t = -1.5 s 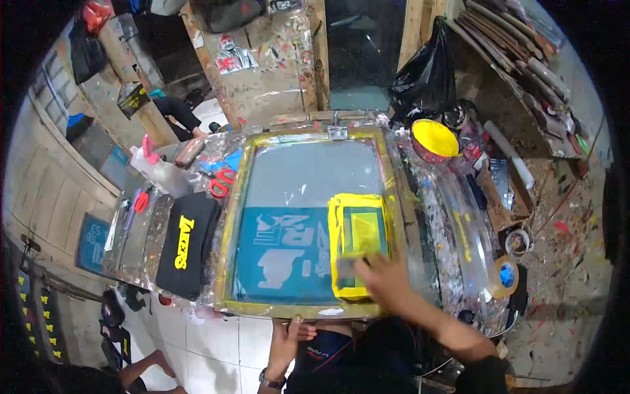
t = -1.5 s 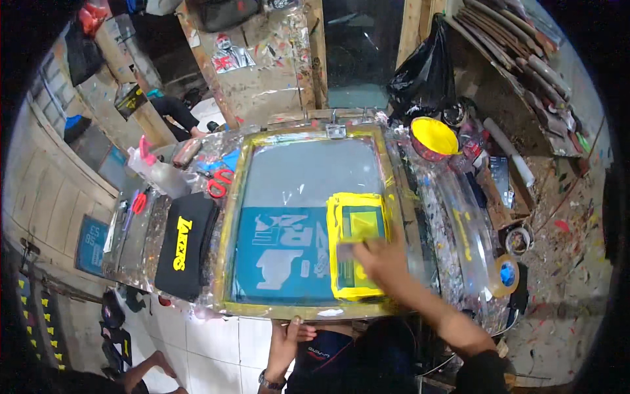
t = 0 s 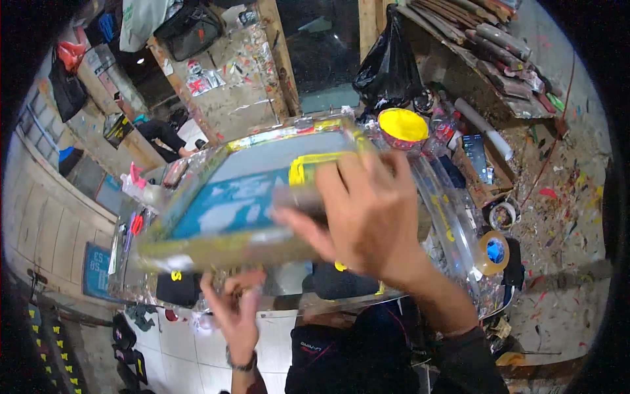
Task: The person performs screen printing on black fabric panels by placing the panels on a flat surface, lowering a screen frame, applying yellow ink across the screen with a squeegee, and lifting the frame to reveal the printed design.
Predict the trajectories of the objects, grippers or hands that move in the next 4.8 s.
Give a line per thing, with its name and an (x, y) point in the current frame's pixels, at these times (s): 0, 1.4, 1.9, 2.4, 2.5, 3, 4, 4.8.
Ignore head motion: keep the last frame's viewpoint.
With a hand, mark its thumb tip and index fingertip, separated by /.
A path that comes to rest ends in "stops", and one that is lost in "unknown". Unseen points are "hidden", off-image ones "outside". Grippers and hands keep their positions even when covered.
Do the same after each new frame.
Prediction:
screen printing frame: (261, 197) hidden (244, 142) (292, 219) (292, 217) (294, 222) (233, 120) (246, 112)
small squeegee: (300, 200) hidden hidden (337, 275) (339, 285) (336, 204) (284, 38) hidden
black fabric panel: hidden (344, 240) (343, 244) hidden hidden hidden (343, 242) (184, 262)
left hand: (250, 286)/(223, 263) (339, 300)/(338, 272) (323, 301)/(305, 267) (270, 309)/(275, 313) (274, 312)/(278, 316) (279, 318)/(280, 317) (335, 309)/(335, 287) (276, 290)/(261, 267)

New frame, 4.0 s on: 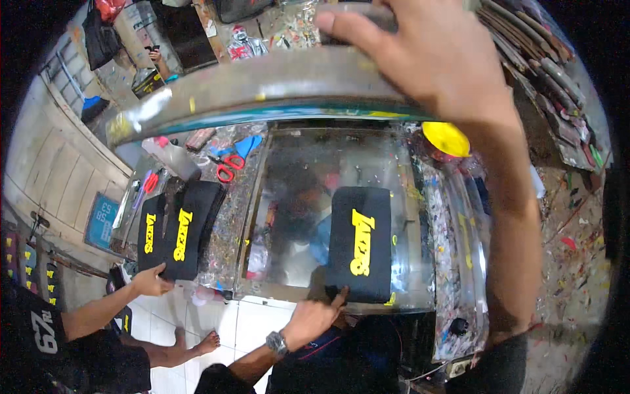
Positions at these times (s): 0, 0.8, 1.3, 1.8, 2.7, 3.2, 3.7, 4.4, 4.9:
screen printing frame: (285, 94) (284, 93) (282, 93) (349, 232) (343, 224) (345, 222) (345, 223) (339, 204) (337, 200)
small squeegee: (354, 22) hidden hidden (342, 286) (351, 294) stops
black fabric panel: (360, 243) (193, 232) (193, 232) (193, 232) hidden hidden hidden hidden hidden
left hand: (338, 310)/(343, 288) (283, 279)/(272, 253) (339, 302)/(344, 271) (258, 284)/(262, 285) (265, 294)/(266, 294) (264, 293)/(266, 297) (263, 293)/(265, 296) (266, 303)/(273, 295) (262, 298)/(270, 292)

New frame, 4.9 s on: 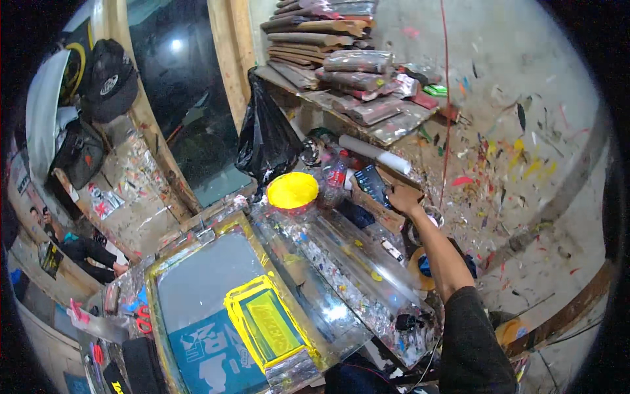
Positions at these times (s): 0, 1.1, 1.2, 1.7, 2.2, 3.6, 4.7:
screen printing frame: (226, 310) (232, 310) (232, 310) (232, 310) (232, 310) (213, 329) (196, 332)
small squeegee: (292, 372) (292, 372) (292, 372) (292, 372) (292, 372) (282, 367) (246, 359)
right hand: (385, 192)/(394, 190) (382, 206)/(387, 196) (382, 206)/(386, 196) (382, 203)/(387, 196) (380, 192)/(386, 170) (292, 369)/(286, 360) (242, 369)/(255, 340)

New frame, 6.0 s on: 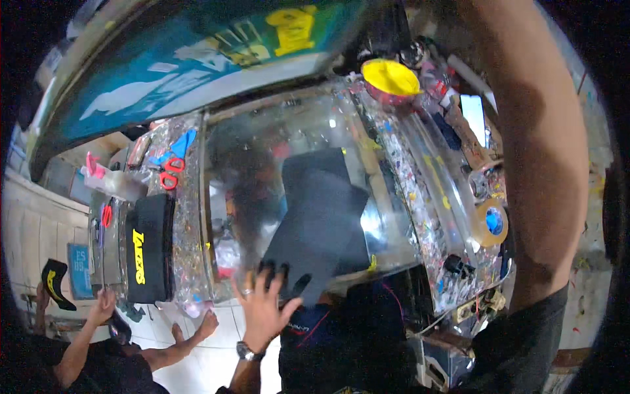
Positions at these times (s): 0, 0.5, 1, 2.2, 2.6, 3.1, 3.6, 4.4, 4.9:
screen printing frame: hidden hidden (202, 58) (271, 190) (270, 192) (262, 187) (201, 94) (180, 94) (168, 94)
small squeegee: hidden hidden hidden (318, 168) (311, 161) (325, 259) outside hidden hidden
black fabric panel: (313, 234) (319, 208) (327, 211) hidden hidden hidden (330, 207) (148, 240) (148, 240)
black fabric panel: hidden hidden (153, 246) (153, 246) (153, 246) (153, 246) (153, 246) (327, 211) (338, 219)
left hand: (300, 299)/(280, 276) (352, 258)/(342, 223) (333, 279)/(331, 250) (271, 295)/(267, 291) (272, 304)/(265, 296) (261, 303)/(258, 299) (323, 286)/(321, 262) (303, 275)/(291, 241) (306, 277)/(281, 239)

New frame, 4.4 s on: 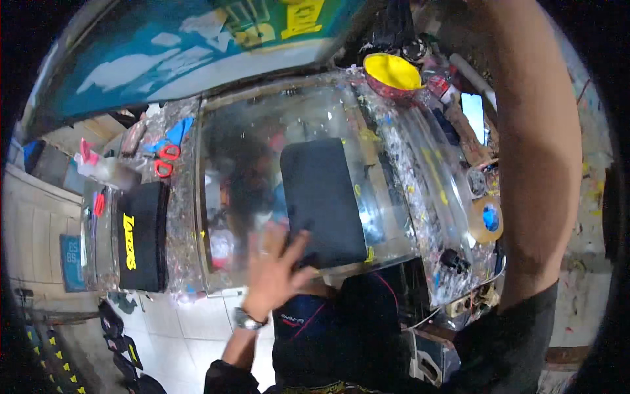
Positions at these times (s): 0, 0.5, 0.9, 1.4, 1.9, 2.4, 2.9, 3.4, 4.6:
screen printing frame: (174, 80) (160, 81) (253, 170) (269, 167) (269, 167) (269, 167) (269, 167) (266, 173) (259, 183)
small squeegee: hidden hidden (297, 250) (314, 261) (314, 261) (314, 261) (314, 261) (313, 253) (322, 219)
black fabric panel: (321, 203) (333, 212) hidden hidden hidden hidden hidden hidden hidden
left hand: (295, 269)/(284, 233) (300, 271)/(274, 232) (216, 286)/(218, 275) (246, 279)/(247, 277) (248, 273)/(249, 273) (249, 272)/(250, 273) (248, 272)/(249, 275) (246, 278)/(248, 281) (256, 292)/(252, 292)

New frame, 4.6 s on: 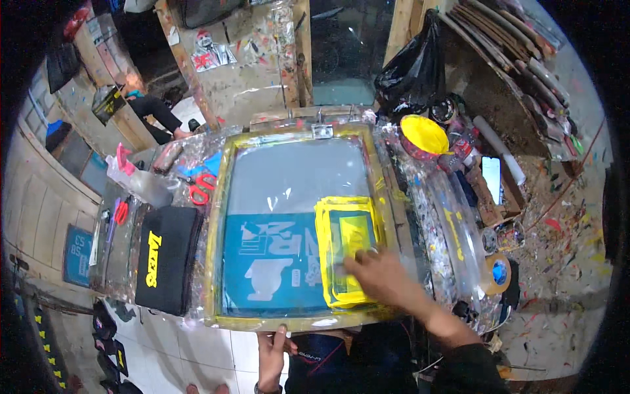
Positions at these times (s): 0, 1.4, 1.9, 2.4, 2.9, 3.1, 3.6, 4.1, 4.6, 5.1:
screen printing frame: (298, 227) (298, 62) (301, 64) (274, 79) (235, 105) (289, 196) (300, 219) (299, 224) (313, 222) (216, 112)
small squeegee: (352, 266) hidden hidden hidden hidden (331, 221) (338, 294) (334, 249) (328, 305) hidden
black fabric panel: hidden (356, 260) (201, 286) (170, 275) (170, 275) hidden hidden hidden hidden hidden
black fabric panel: hidden (162, 253) (162, 253) (355, 253) (365, 261) (365, 261) hidden hidden hidden (343, 257)
left hand: (282, 327)/(276, 327) (330, 321)/(333, 302) (162, 312)/(155, 303) (349, 310)/(346, 282) (338, 306)/(323, 266) (243, 301)/(223, 274) (270, 317)/(269, 318) (272, 321)/(271, 320) (251, 330)/(252, 322) (316, 321)/(319, 304)
right hand: (361, 273)/(349, 258) outside outside unknown

